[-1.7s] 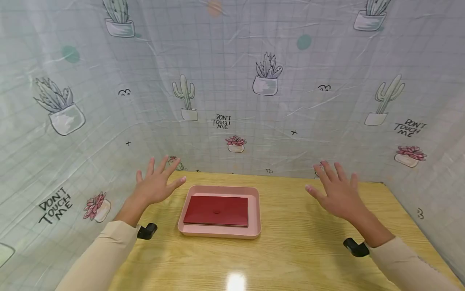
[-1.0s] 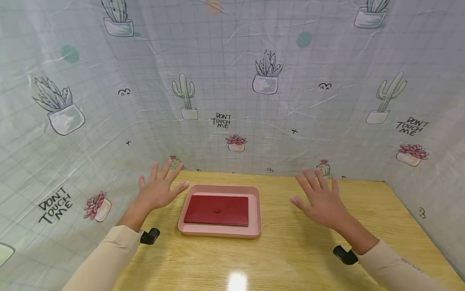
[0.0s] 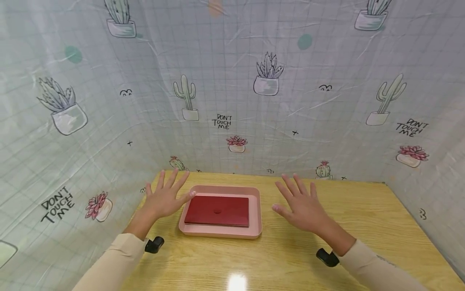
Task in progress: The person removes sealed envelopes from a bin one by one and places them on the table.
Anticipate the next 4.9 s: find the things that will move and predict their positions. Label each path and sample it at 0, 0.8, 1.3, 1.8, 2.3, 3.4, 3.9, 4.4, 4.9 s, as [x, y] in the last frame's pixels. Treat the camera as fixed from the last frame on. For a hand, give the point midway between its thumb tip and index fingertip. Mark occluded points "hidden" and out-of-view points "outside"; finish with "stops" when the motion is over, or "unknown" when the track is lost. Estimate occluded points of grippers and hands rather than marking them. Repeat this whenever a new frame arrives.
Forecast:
right hand: [274, 195] [258, 199] [253, 201] [249, 201] [245, 200] unknown

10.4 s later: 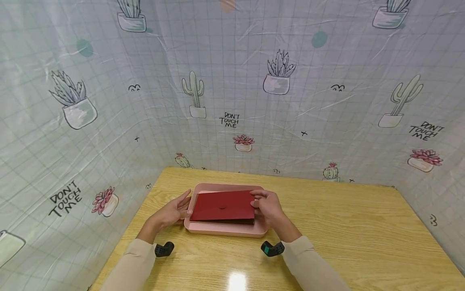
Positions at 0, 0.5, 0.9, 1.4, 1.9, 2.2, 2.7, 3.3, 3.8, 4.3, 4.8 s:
red envelope: [223, 205] [227, 204] [233, 203] [240, 198] [252, 194] [259, 191] [271, 188] [282, 187] [291, 188] [293, 191] [296, 190]
right hand: [250, 199] [254, 197] [260, 195] [268, 191] [279, 188] [288, 186] [301, 185] [312, 184] [319, 186] [321, 187] [323, 188]

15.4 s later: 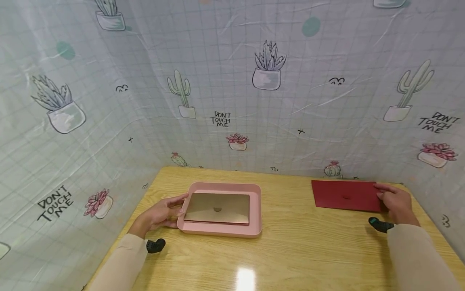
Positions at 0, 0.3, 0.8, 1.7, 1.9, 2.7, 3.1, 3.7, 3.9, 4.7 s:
right hand: [379, 189] [381, 189] [384, 190] [381, 191] [382, 191] [367, 187] [357, 185] [340, 186] [336, 186] [329, 191]

